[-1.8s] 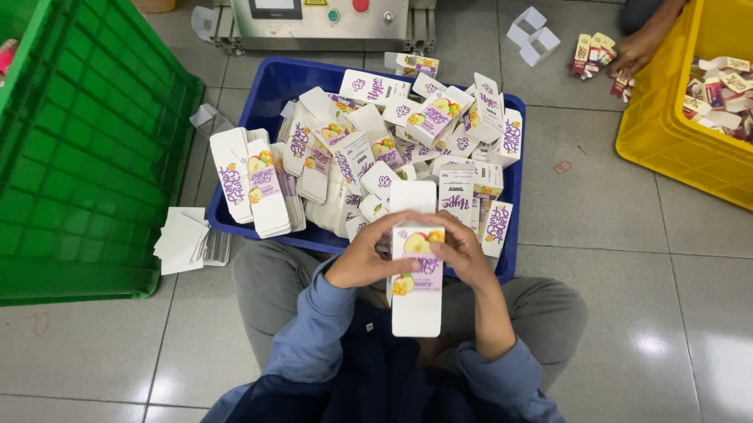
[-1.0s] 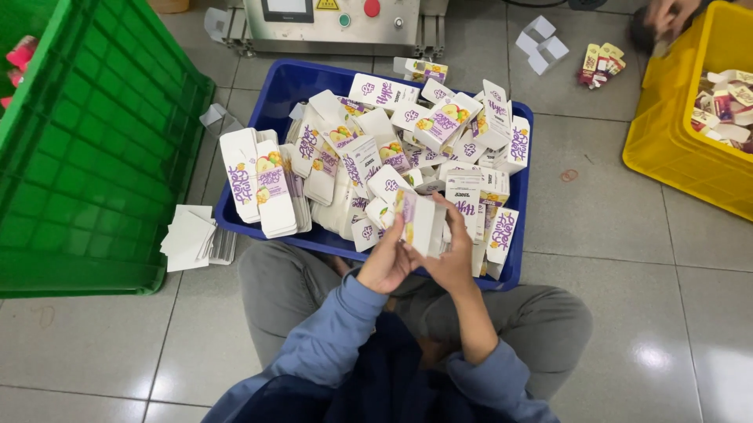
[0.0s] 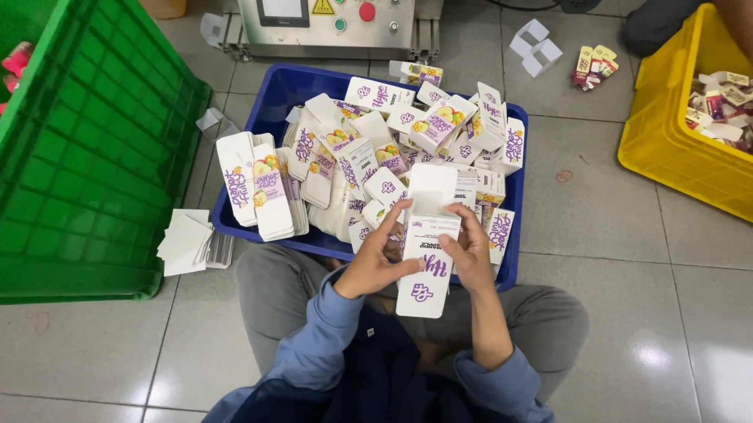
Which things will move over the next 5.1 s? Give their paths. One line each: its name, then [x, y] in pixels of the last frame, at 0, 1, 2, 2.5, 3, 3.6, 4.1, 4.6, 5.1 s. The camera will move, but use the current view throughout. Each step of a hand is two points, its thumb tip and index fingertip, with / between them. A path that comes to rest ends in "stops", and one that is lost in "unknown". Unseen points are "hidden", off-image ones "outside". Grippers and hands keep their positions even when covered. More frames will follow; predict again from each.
white and purple fruit-print carton: [428, 244] [421, 255] [410, 247] [408, 247] [398, 244] [409, 275] [470, 146] stops
white and purple fruit-print carton: [388, 192] [388, 192] [388, 192] [388, 192] [388, 192] [388, 192] [388, 192] [396, 201] [414, 189]
left hand: [422, 268]/[408, 200] [420, 248]/[413, 222] [426, 271]/[400, 209] [421, 269]/[398, 210] [413, 265]/[390, 205] [410, 270]/[386, 211] [362, 221]/[348, 201] [361, 225]/[355, 212] [390, 230]/[380, 211]
right hand: [442, 236]/[448, 207] [431, 240]/[448, 236] [436, 225]/[433, 211] [431, 229]/[427, 218] [412, 235]/[411, 219] [428, 252]/[427, 228] [417, 230]/[418, 217] [390, 245]/[422, 197] [396, 240]/[427, 195]

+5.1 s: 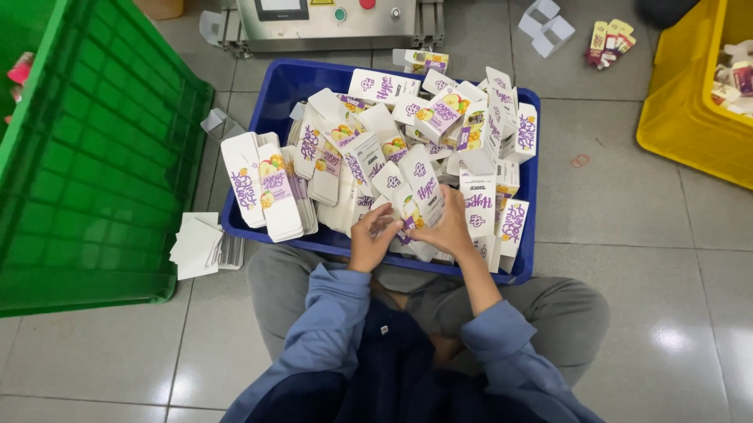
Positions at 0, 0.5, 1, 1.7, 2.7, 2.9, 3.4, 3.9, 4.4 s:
white and purple fruit-print carton: [424, 190] [415, 188] [416, 189] [411, 195] [424, 222] [428, 225] [437, 226] [455, 252] [458, 276]
left hand: [401, 225]/[390, 206] [402, 217]/[398, 206] [405, 215]/[399, 200] [403, 211]/[405, 203] [432, 238]/[418, 232] [434, 233]/[423, 230] [428, 245]/[410, 206] [407, 241]/[393, 198] [440, 266]/[436, 223]
right hand: [408, 234]/[437, 187] [410, 237]/[434, 183] [409, 232]/[433, 183] [410, 229]/[431, 189] [421, 243]/[430, 240] [423, 237]/[431, 242] [451, 236]/[457, 204] [452, 253]/[479, 199] [456, 248]/[449, 242]

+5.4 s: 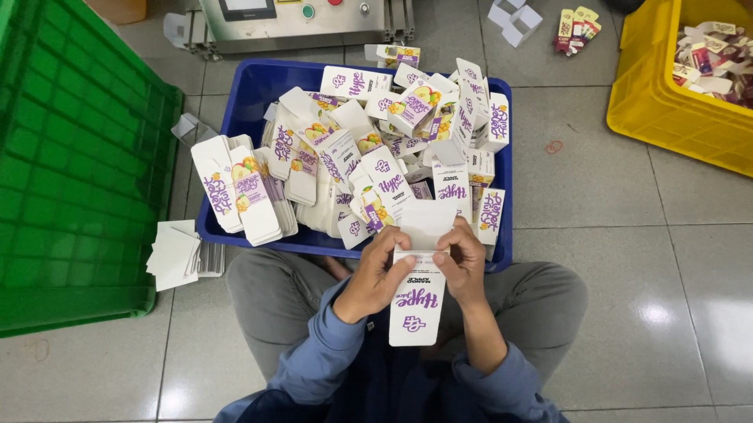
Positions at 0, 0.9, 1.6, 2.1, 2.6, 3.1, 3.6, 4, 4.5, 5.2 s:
white and purple fruit-print carton: [420, 275] [407, 271] [414, 263] [402, 259] [381, 262] [345, 103] stops
white and purple fruit-print carton: [385, 186] [385, 186] [385, 186] [385, 186] [385, 186] [385, 186] [372, 185] [392, 188] [389, 182] [385, 206]
left hand: [414, 256]/[410, 254] [418, 268]/[389, 207] [428, 284]/[403, 214] [427, 281]/[397, 213] [420, 271]/[379, 214] [334, 214]/[319, 199] [355, 218]/[341, 201] [385, 210]/[381, 200] [373, 205]/[356, 187] [409, 223]/[396, 218]
right hand: [434, 252]/[439, 255] [430, 232]/[438, 235] [432, 235]/[424, 222] [408, 251]/[407, 227] [399, 239]/[401, 224] [384, 178]/[401, 152] [375, 226]/[408, 178] [390, 225]/[415, 181] [390, 223]/[414, 177] [403, 235]/[406, 230]

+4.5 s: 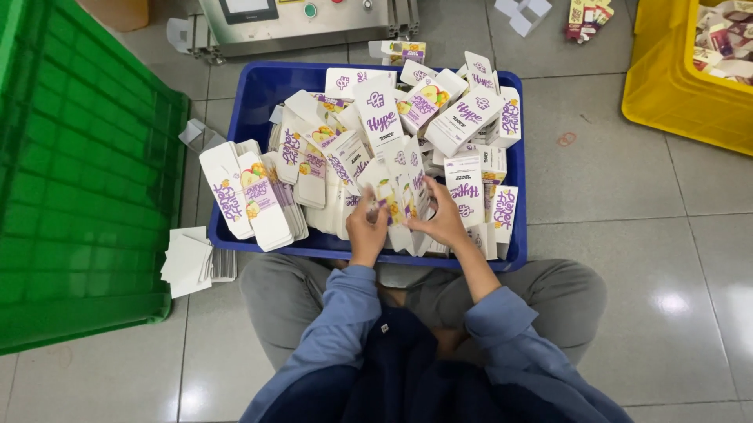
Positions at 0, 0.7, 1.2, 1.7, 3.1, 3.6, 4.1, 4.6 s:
white and purple fruit-print carton: [406, 194] [412, 217] [408, 238] [423, 252] [424, 270] [425, 254] stops
left hand: [384, 208]/[367, 190] [422, 226]/[409, 222] [415, 242]/[410, 227] [420, 244]/[409, 213] [426, 243]/[393, 207] [441, 266]/[410, 208] [436, 269]/[411, 209] [435, 265]/[408, 207]
right hand: [402, 225]/[425, 178] [416, 237]/[419, 232] [423, 232]/[438, 200] [441, 233]/[437, 209] [446, 228]/[441, 222] [441, 221]/[446, 218] [442, 222]/[442, 207] [438, 227]/[433, 215]

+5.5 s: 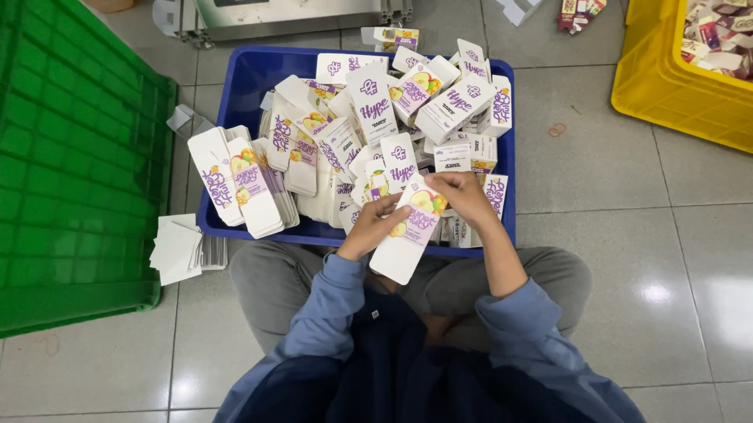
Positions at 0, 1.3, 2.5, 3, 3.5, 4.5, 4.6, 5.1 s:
white and purple fruit-print carton: [412, 228] [405, 211] [420, 229] [423, 247] [417, 239] [411, 236] [411, 236] [401, 227]
left hand: [408, 210]/[404, 198] [426, 228]/[389, 188] [417, 241]/[398, 193] [426, 250]/[413, 241] [426, 254]/[388, 203] [400, 254]/[394, 202] [398, 254]/[393, 202] [394, 249]/[403, 210]
right hand: [429, 181]/[429, 178] [461, 170]/[434, 167] [430, 235]/[444, 193] [432, 236]/[432, 240] [447, 243]/[465, 201] [415, 255]/[427, 205] [416, 256]/[425, 208] [435, 243]/[434, 226]

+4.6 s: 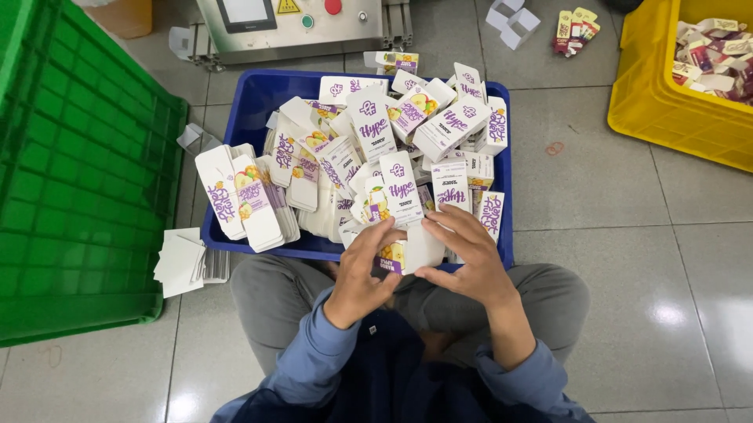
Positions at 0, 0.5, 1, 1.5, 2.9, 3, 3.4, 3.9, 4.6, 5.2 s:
white and purple fruit-print carton: [409, 249] [399, 240] [397, 237] [396, 240] [399, 245] [399, 246] [393, 241] [405, 250] [410, 250] [411, 250]
left hand: [397, 267]/[391, 215] [393, 262]/[401, 223] [393, 267]/[417, 239] [399, 269]/[428, 256] [407, 270]/[404, 248] [408, 271]/[411, 255] [403, 254]/[410, 236] [409, 285]/[411, 212] [431, 265]/[411, 220] [429, 269]/[416, 222]
right hand: [414, 269]/[423, 222] [432, 256]/[431, 239] [436, 254]/[430, 249] [441, 263]/[438, 259] [436, 261]/[435, 250] [436, 263]/[437, 252] [432, 243]/[418, 232] [418, 278]/[419, 241] [438, 246]/[444, 205] [440, 246]/[439, 208]

